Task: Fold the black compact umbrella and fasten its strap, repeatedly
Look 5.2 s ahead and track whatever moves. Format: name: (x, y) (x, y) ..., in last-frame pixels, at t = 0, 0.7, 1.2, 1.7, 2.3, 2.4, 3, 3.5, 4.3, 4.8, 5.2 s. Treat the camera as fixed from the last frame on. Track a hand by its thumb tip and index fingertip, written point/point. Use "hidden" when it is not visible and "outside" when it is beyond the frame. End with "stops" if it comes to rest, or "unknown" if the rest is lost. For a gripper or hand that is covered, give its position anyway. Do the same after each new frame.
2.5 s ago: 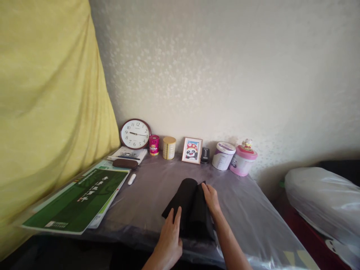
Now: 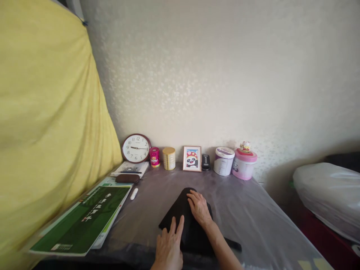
left hand: (169, 256)/(182, 217) (164, 240)/(170, 223) (170, 244)/(166, 219) (175, 250)/(171, 216) (174, 255)/(173, 218) (174, 255)/(173, 218) (175, 256)/(176, 228) (178, 255)/(178, 227) (175, 261)/(180, 222) (173, 261)/(178, 220) (174, 260)/(176, 220)

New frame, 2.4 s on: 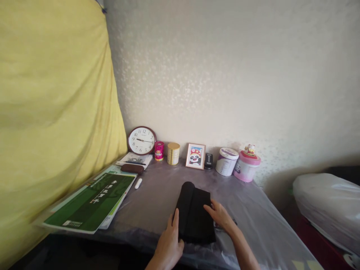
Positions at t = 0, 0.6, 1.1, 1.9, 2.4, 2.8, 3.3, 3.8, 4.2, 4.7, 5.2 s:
left hand: (176, 242)/(177, 209) (177, 244)/(178, 219) (180, 243)/(180, 218) (176, 248)/(182, 214) (175, 248)/(181, 212) (175, 247)/(179, 212) (175, 248)/(180, 212) (175, 245)/(179, 216) (174, 241)/(174, 219) (178, 241)/(182, 216) (177, 242)/(180, 212)
right hand: (205, 204)/(207, 206) (180, 192)/(181, 191) (178, 194)/(176, 198) (180, 191)/(177, 197) (210, 194)/(209, 193) (208, 204)/(208, 204) (197, 197)/(196, 198) (182, 193)/(183, 189) (179, 195)/(178, 194) (176, 204)/(171, 206) (181, 192)/(177, 196)

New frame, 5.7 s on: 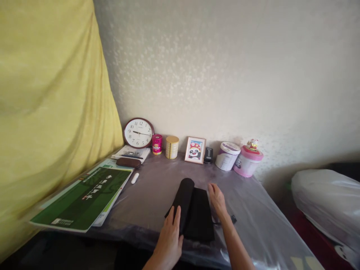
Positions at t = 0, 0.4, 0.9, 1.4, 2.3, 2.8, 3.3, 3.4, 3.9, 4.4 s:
left hand: (177, 237)/(179, 208) (175, 241)/(178, 207) (173, 243)/(178, 210) (175, 241)/(173, 213) (180, 236)/(183, 212) (178, 234)/(179, 206) (180, 235)/(179, 206) (179, 237)/(178, 206) (174, 236)/(176, 205) (173, 233)/(173, 204)
right hand: (208, 186)/(205, 185) (203, 204)/(203, 201) (183, 190)/(185, 186) (178, 194)/(177, 190) (177, 198)/(173, 199) (185, 180)/(181, 180) (206, 194)/(203, 195) (204, 196)/(201, 197) (190, 195)/(191, 189) (179, 192)/(179, 187)

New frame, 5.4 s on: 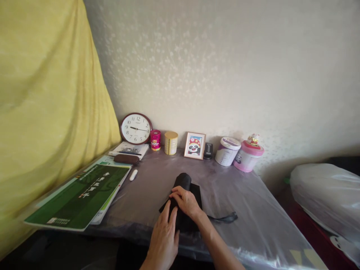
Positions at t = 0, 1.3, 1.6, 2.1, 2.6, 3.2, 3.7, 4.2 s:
left hand: (172, 229)/(175, 207) (173, 228)/(173, 203) (173, 228)/(173, 202) (173, 228)/(172, 202) (173, 227)/(172, 202) stops
right hand: (175, 193)/(169, 194) (200, 180)/(198, 177) (198, 191)/(197, 190) (185, 189)/(187, 183) (179, 191)/(182, 183) (173, 194)/(168, 191) (174, 186)/(169, 190) (195, 179)/(194, 176)

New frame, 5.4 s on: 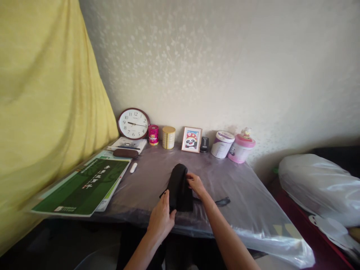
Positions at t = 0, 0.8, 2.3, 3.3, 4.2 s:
left hand: (171, 209)/(168, 191) (168, 207)/(164, 192) (165, 208)/(163, 192) (170, 200)/(165, 185) (170, 198)/(166, 184)
right hand: (187, 181)/(184, 176) (178, 184)/(171, 177) (171, 172)/(166, 174) (173, 165)/(170, 168) (179, 180)/(180, 173)

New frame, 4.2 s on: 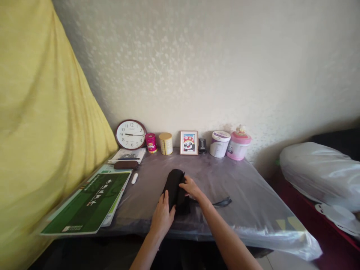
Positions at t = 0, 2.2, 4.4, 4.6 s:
black compact umbrella: (174, 192) (184, 190) (189, 192) (190, 192)
right hand: (179, 185)/(180, 178) (188, 175)/(188, 173) (191, 179)/(188, 180) (190, 181)/(189, 179)

